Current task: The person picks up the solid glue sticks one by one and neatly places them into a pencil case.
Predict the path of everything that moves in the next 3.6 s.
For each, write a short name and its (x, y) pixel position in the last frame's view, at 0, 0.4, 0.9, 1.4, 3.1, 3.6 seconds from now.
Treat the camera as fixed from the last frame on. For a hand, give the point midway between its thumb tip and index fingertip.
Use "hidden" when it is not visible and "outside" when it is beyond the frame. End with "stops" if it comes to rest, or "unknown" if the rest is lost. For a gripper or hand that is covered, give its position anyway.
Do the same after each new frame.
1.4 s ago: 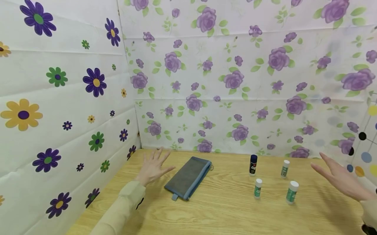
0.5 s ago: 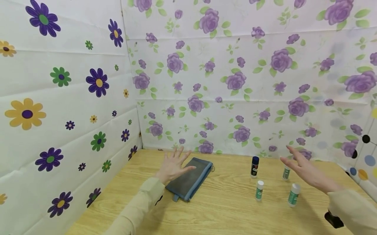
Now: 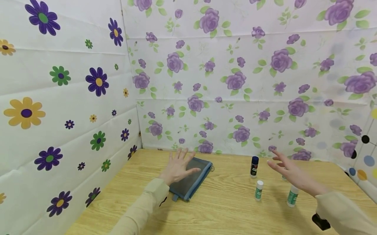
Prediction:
left hand: (194, 159) (199, 164) (201, 170) (201, 174) (191, 179) unknown
right hand: (267, 155) (258, 163) (255, 176) (255, 183) (255, 184) unknown

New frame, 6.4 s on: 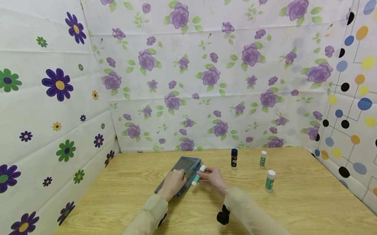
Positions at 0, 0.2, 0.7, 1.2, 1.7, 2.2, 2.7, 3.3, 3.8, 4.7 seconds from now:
small green and white glue stick: (199, 176) (196, 177) (193, 178) (192, 179) (192, 180) (193, 179) hidden hidden hidden hidden
right hand: (197, 170) (195, 171) (192, 173) (191, 175) (190, 175) (190, 174) (192, 174) (196, 170) (203, 167) (221, 160)

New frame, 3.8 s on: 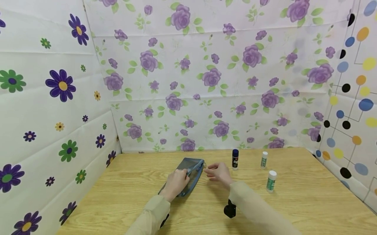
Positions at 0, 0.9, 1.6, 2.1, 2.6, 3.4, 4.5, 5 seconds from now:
dark blue glue stick: (235, 159) (235, 159) (235, 159) (235, 159) (234, 159) (235, 159) (224, 159) (218, 161)
right hand: (204, 167) (222, 160) (235, 154) (234, 153) (232, 153) (232, 153) (222, 153) (218, 155)

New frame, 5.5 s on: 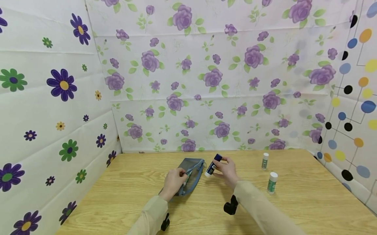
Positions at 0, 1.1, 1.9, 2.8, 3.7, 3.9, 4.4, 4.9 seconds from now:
dark blue glue stick: (213, 165) (201, 173) (198, 177) (194, 178) stops
right hand: (214, 158) (203, 165) (199, 168) (194, 172) (199, 166) (200, 163) (208, 157) (217, 151)

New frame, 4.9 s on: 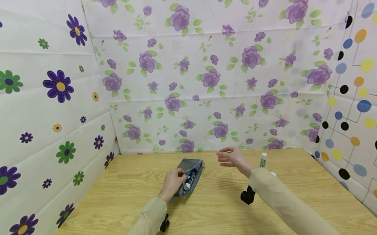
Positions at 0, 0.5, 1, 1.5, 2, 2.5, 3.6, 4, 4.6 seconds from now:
large green and white glue stick: (273, 175) (273, 175) (273, 175) (273, 175) (273, 175) (273, 175) (270, 183) (267, 177) (255, 170)
right hand: (216, 152) (224, 147) (235, 144) (248, 148) (264, 155) (269, 169) (266, 178) (264, 169) (253, 162)

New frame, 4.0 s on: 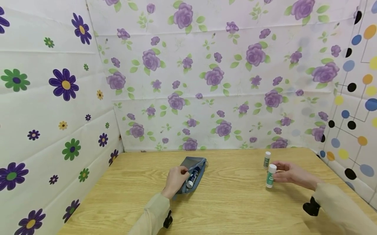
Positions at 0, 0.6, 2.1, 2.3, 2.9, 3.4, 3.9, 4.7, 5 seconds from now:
large green and white glue stick: (271, 176) (259, 169) (235, 164) (232, 164) (224, 164) (217, 167) (208, 169) (198, 175) (198, 177)
right hand: (267, 169) (257, 161) (234, 156) (232, 156) (224, 157) (216, 159) (208, 163) (198, 168) (197, 170)

